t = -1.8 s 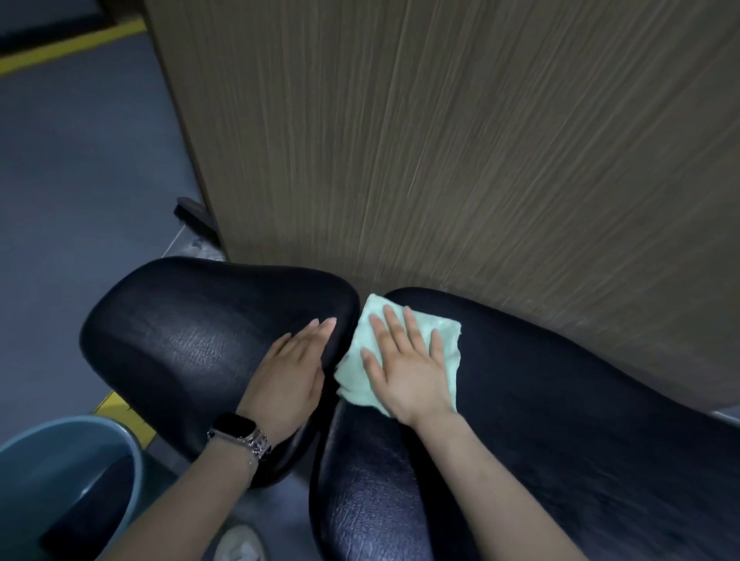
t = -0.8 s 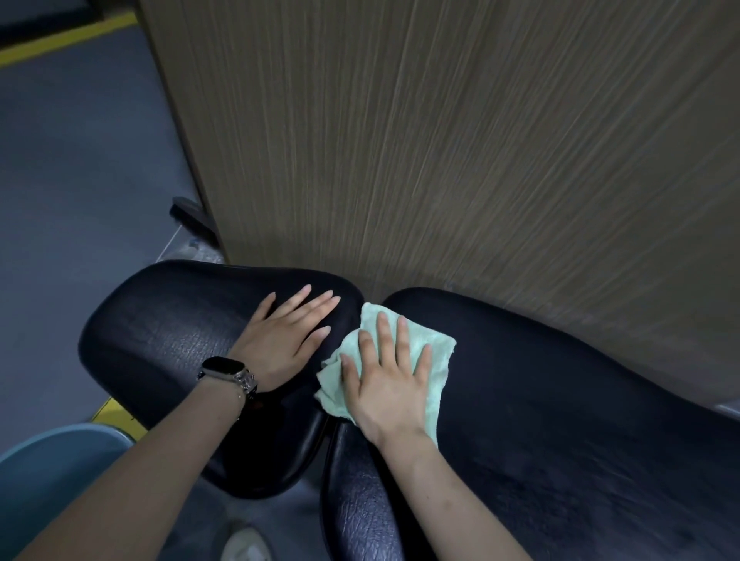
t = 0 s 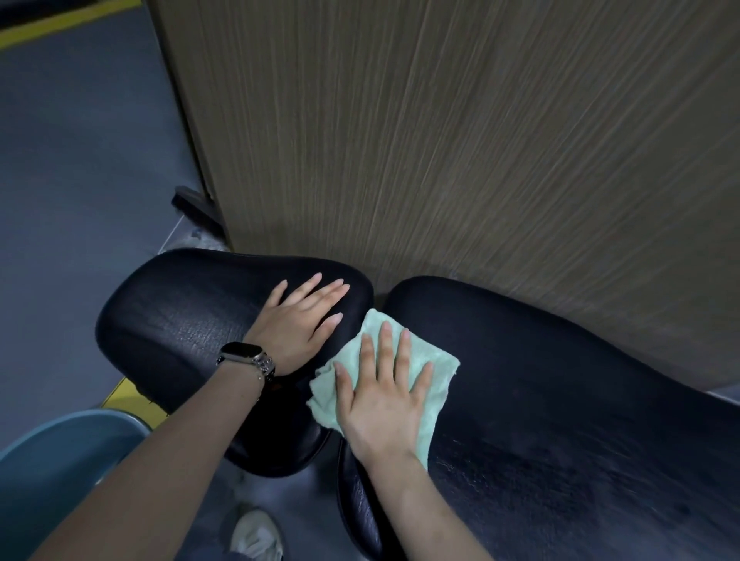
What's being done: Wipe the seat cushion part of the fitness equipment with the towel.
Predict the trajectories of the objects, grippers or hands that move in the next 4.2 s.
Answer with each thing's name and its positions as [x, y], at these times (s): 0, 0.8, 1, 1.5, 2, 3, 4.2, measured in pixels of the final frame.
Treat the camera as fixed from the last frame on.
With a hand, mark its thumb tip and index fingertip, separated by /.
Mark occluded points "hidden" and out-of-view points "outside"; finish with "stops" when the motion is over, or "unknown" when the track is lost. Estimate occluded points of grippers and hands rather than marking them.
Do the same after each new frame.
mint green towel: [385, 382] [376, 463] [381, 479] [384, 475] [409, 519] [478, 553] outside
left hand: [335, 310]/[347, 278] [335, 312]/[346, 279] [338, 317]/[345, 280] [367, 370]/[384, 336] [380, 389]/[396, 355] [417, 432]/[432, 392] [466, 464]/[471, 412]
right hand: [344, 358]/[369, 343] [328, 445]/[353, 407] [325, 489]/[347, 427] [330, 477]/[354, 418] [345, 536]/[368, 460] outside/[430, 499] outside/[543, 530]

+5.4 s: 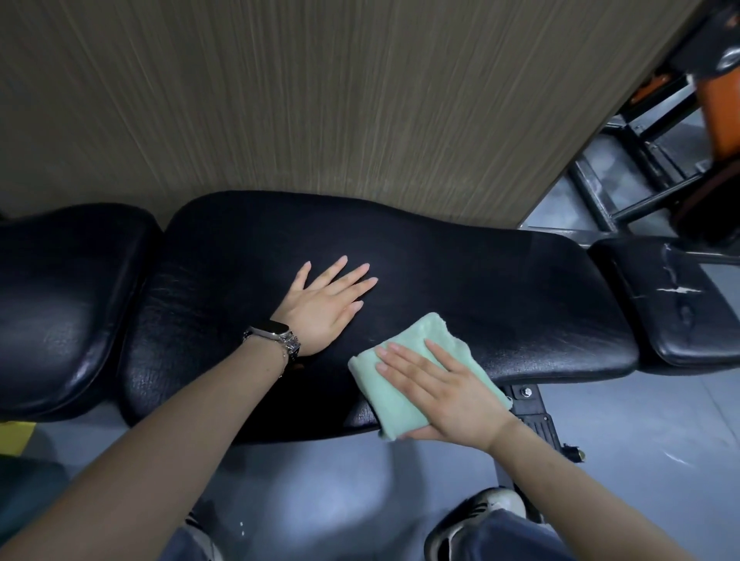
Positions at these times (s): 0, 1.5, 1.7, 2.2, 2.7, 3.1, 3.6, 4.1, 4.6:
mint green towel: [424, 376] [469, 361] [426, 374] [497, 353] [498, 355] [447, 374] [557, 348] [499, 356] [582, 349]
left hand: [358, 294]/[374, 271] [360, 297]/[376, 275] [359, 297]/[375, 276] [359, 298]/[375, 274] [423, 285]/[430, 265] [462, 276]/[473, 262] [451, 278]/[473, 263] [463, 279]/[473, 266] [462, 279]/[474, 263]
right hand: [392, 426]/[382, 354] [440, 407]/[428, 339] [398, 424]/[385, 355] [466, 394]/[455, 333] [466, 397]/[463, 329] [422, 403]/[413, 352] [519, 383]/[519, 321] [471, 395]/[469, 331] [551, 379]/[544, 325]

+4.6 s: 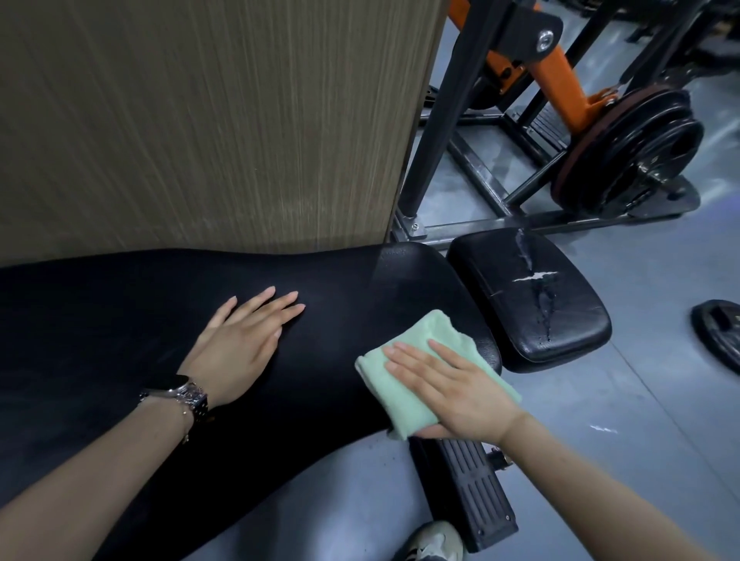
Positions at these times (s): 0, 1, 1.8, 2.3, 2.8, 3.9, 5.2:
mint green towel: [431, 375] [422, 378] [474, 362] [458, 314] [470, 337] [456, 300] [419, 258]
left hand: [275, 327]/[301, 299] [276, 327]/[302, 302] [382, 304]/[389, 280] [376, 308]/[382, 287] [378, 306]/[386, 283] [377, 305]/[386, 285] [386, 339]/[377, 282]
right hand: [402, 421]/[391, 353] [397, 426]/[382, 358] [432, 397]/[449, 322] [427, 318]/[437, 269] [434, 339]/[446, 291] [422, 299]/[435, 260] [385, 243]/[396, 231]

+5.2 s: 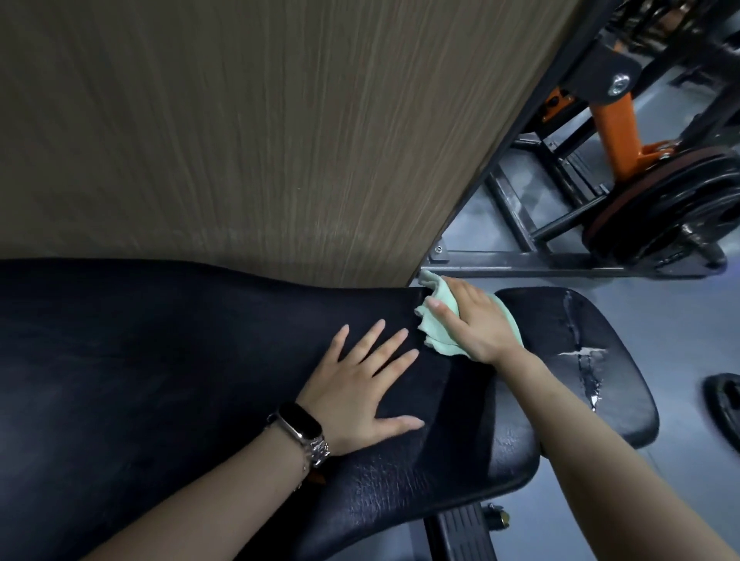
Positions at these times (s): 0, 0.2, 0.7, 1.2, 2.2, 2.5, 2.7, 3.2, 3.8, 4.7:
mint green towel: [462, 317] [451, 306] [393, 302] [440, 303] [387, 302] [421, 302] [437, 301] [416, 300] [410, 303] [335, 304]
left hand: [422, 419]/[417, 342] [424, 423]/[412, 347] [425, 426]/[409, 354] [422, 426]/[408, 355] [262, 357]/[270, 303] [258, 353]/[268, 301] [258, 351]/[269, 300] [258, 346]/[269, 298] stops
right hand: [431, 298]/[437, 277] [417, 283]/[421, 281] [346, 309]/[334, 250] [404, 299]/[395, 250] [341, 299]/[338, 248] [383, 296]/[378, 250] [403, 296]/[399, 252] [367, 292]/[372, 249] [364, 297]/[376, 247] [283, 287]/[293, 252]

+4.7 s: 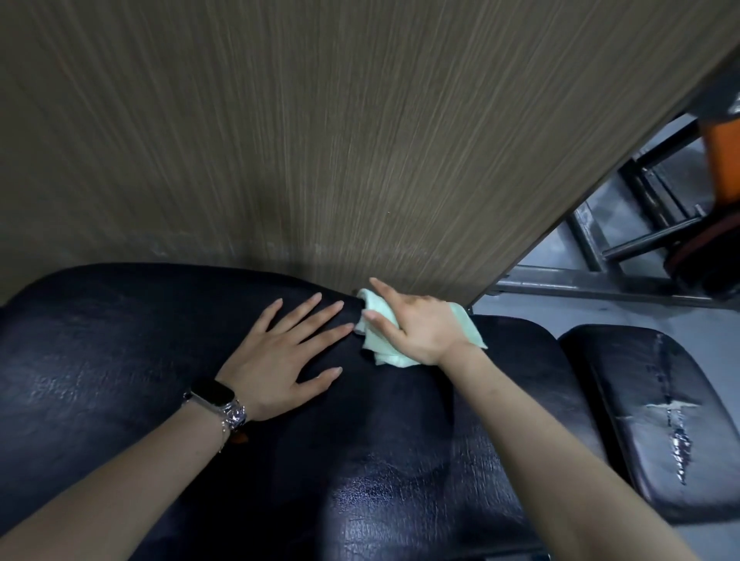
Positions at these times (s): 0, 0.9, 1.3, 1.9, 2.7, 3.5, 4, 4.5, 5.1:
mint green towel: [413, 329] [394, 322] [351, 309] [407, 328] [314, 300] [325, 304] [255, 289] [316, 303] [207, 285]
left hand: [339, 364]/[350, 319] [296, 403]/[318, 349] [288, 404]/[310, 352] [287, 406]/[309, 355] [275, 426]/[298, 362] [177, 436]/[209, 371] stops
right hand: [367, 309]/[374, 272] [349, 299]/[357, 280] [305, 286]/[327, 285] [362, 309]/[372, 276] [266, 285]/[275, 245] [275, 286]/[304, 264] [196, 276]/[232, 244] [267, 289]/[295, 255] [141, 271]/[174, 236]

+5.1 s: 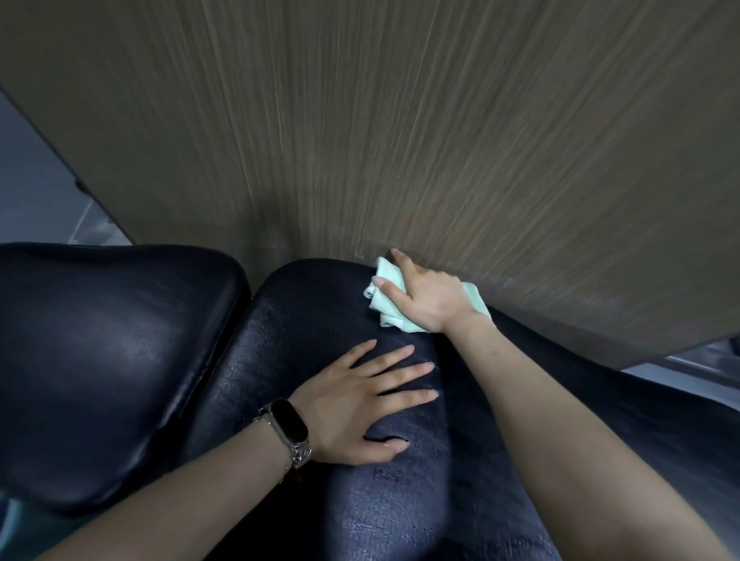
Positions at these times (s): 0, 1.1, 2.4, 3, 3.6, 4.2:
mint green towel: [420, 297] [387, 288] [335, 280] [311, 284] [302, 286] [421, 312]
left hand: [406, 436]/[433, 382] [364, 433]/[390, 383] [350, 448]/[380, 389] [348, 448]/[378, 388] [350, 446]/[378, 386] [369, 428]/[389, 369]
right hand: [377, 274]/[393, 246] [347, 269]/[372, 278] [284, 268]/[296, 233] [258, 277]/[274, 246] [244, 281]/[257, 253] [377, 312]/[387, 265]

